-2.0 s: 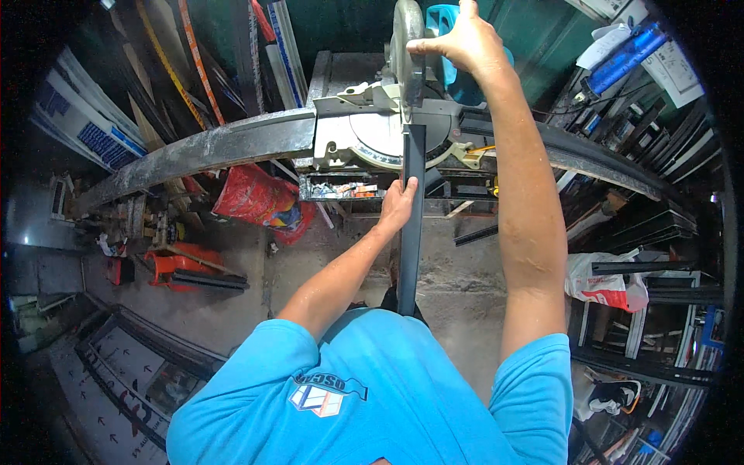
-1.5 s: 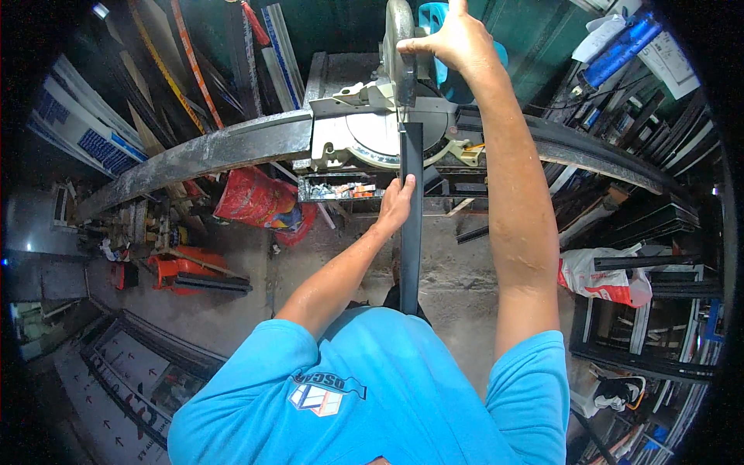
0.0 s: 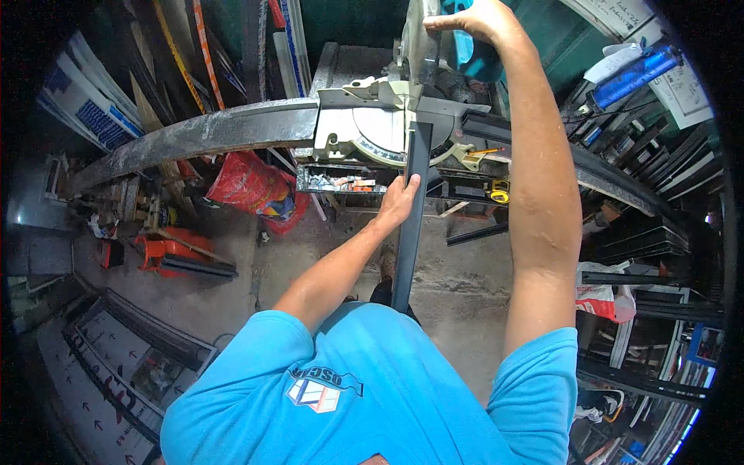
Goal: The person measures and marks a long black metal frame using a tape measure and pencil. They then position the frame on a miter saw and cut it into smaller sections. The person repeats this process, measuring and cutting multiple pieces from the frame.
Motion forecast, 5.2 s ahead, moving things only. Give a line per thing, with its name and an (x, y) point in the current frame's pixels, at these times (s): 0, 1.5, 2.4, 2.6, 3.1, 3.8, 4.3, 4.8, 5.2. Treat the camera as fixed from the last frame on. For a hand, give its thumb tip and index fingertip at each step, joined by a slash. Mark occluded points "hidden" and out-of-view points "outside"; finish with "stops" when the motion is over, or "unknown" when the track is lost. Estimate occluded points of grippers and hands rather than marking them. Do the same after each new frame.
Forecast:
miter saw head with teal handle: (444, 33) (443, 47) (443, 53) (442, 55) (440, 58) (440, 62) stops
right hand: (429, 22)/outside (428, 39)/(469, 14) (427, 45)/(470, 19) (427, 47)/(469, 21) (425, 52)/(466, 21) (421, 61)/(476, 23) (420, 66)/(475, 27) stops

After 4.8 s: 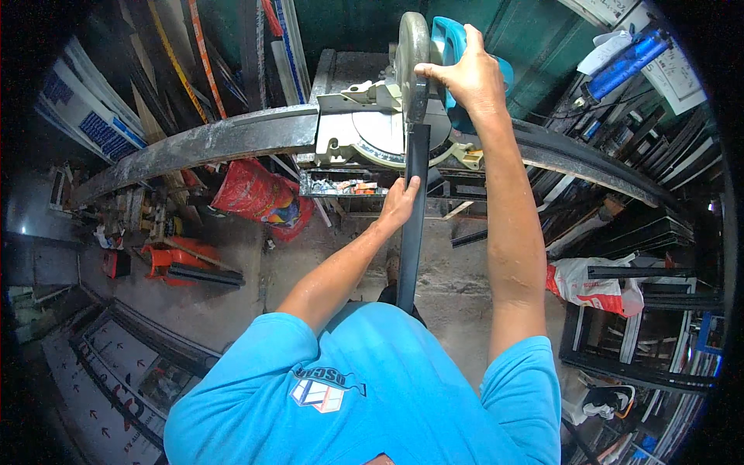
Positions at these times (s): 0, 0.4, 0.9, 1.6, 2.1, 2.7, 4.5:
black metal frame piece: (414, 215) (413, 214) (386, 212) (359, 212) (383, 190) (400, 196) (417, 208)
miter saw head with teal handle: (436, 69) (437, 68) (439, 37) (439, 29) (439, 29) (440, 21) (442, 34)
left hand: (416, 176)/(409, 191) (417, 176)/(408, 192) (373, 171)/(381, 184) (297, 207)/(316, 210) (389, 210)/(378, 179) (403, 174)/(400, 178) (418, 170)/(416, 189)
right hand: (416, 69)/(468, 28) (416, 69)/(469, 28) (424, 24)/outside (359, 239)/(356, 194) (367, 211)/(387, 179) (408, 72)/(417, 11) (422, 19)/outside

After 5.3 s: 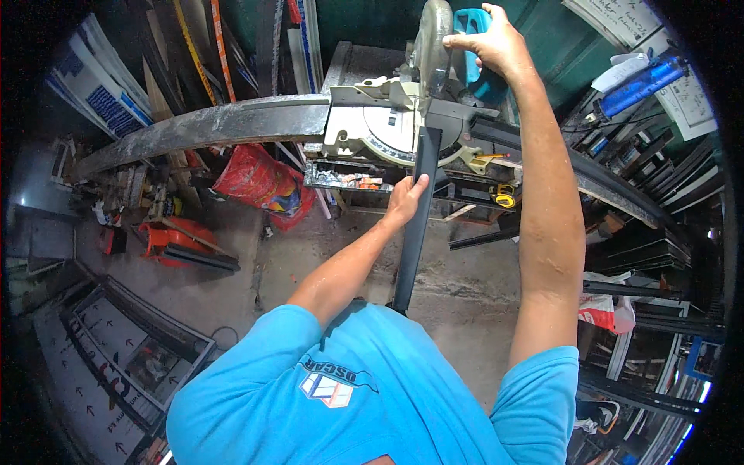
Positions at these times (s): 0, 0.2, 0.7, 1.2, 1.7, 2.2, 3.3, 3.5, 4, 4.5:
miter saw head with teal handle: (456, 49) (456, 51) (456, 56) (455, 61) (455, 66) (455, 67) (454, 71) (456, 73) stops
right hand: (448, 42)/(488, 6) (448, 44)/(486, 12) (449, 47)/(490, 11) (448, 55)/(488, 18) (446, 61)/(485, 23) (447, 62)/(485, 25) (441, 73)/(485, 33) (443, 75)/(487, 36) (442, 80)/(488, 41) (442, 85)/(486, 45)

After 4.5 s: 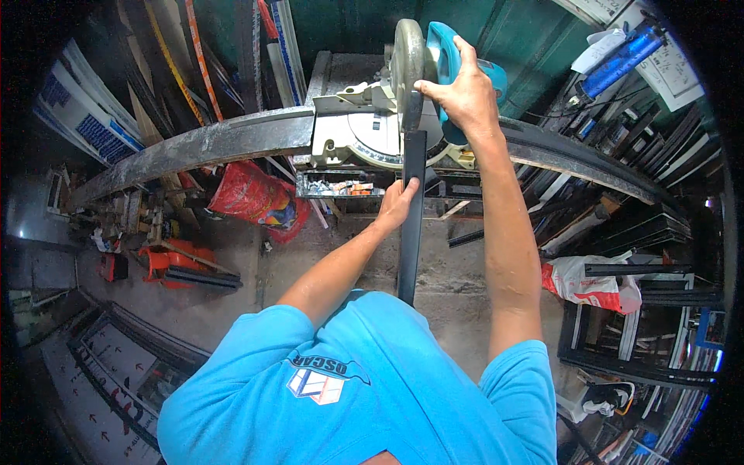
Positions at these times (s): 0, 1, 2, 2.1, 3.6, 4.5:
black metal frame piece: (412, 217) (412, 216) (411, 217) (410, 217) (362, 227) (284, 247)
miter saw head with teal handle: (431, 77) (431, 79) (430, 70) (430, 69) (431, 66) (433, 30)
left hand: (415, 178)/(410, 196) (414, 178)/(409, 195) (414, 179)/(409, 194) (413, 179)/(408, 195) (360, 197)/(352, 213) (284, 225)/(282, 230)
right hand: (419, 84)/(459, 40) (418, 90)/(460, 45) (416, 74)/(456, 30) (416, 72)/(455, 27) (434, 41)/(473, 11) (346, 164)/(350, 139)

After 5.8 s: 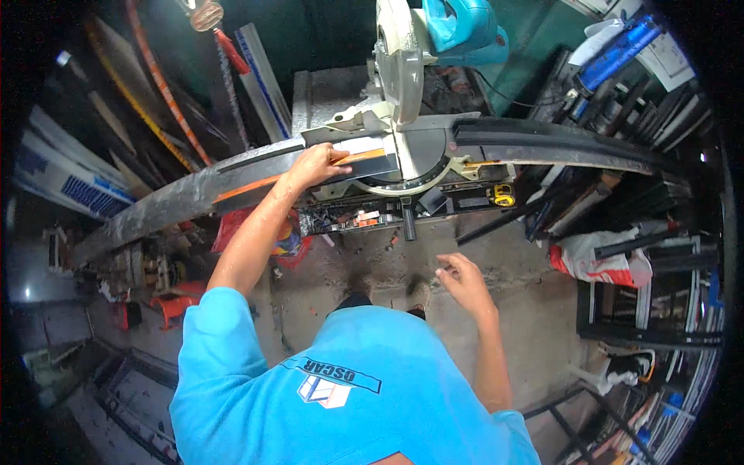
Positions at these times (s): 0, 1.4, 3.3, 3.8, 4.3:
black metal frame piece: (300, 177) (297, 174) (305, 150) stops
miter saw head with teal handle: (428, 44) (428, 44) hidden hidden (415, 71)
left hand: (349, 171)/(345, 153) (350, 177)/(351, 155) (335, 155)/(333, 139) stops
right hand: (439, 272)/(439, 257) (424, 271)/(427, 255) unknown

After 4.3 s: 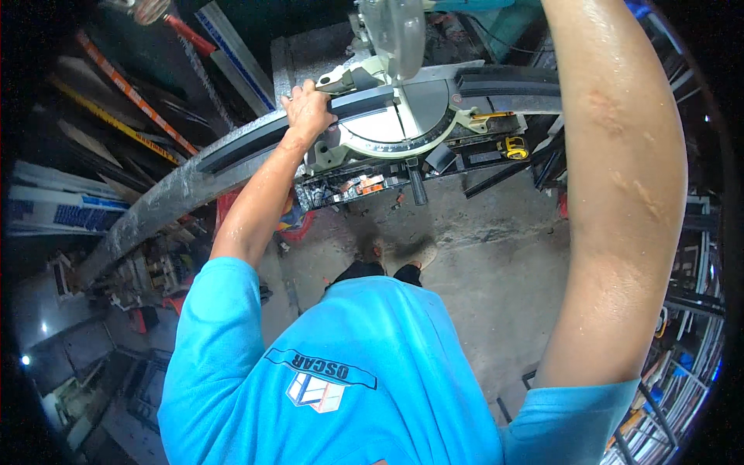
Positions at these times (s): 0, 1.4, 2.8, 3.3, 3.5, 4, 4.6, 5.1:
miter saw head with teal handle: (409, 20) (454, 43) (451, 44) (451, 46) (451, 46) stops
left hand: (332, 120)/(329, 101) (336, 101)/(336, 96) stops

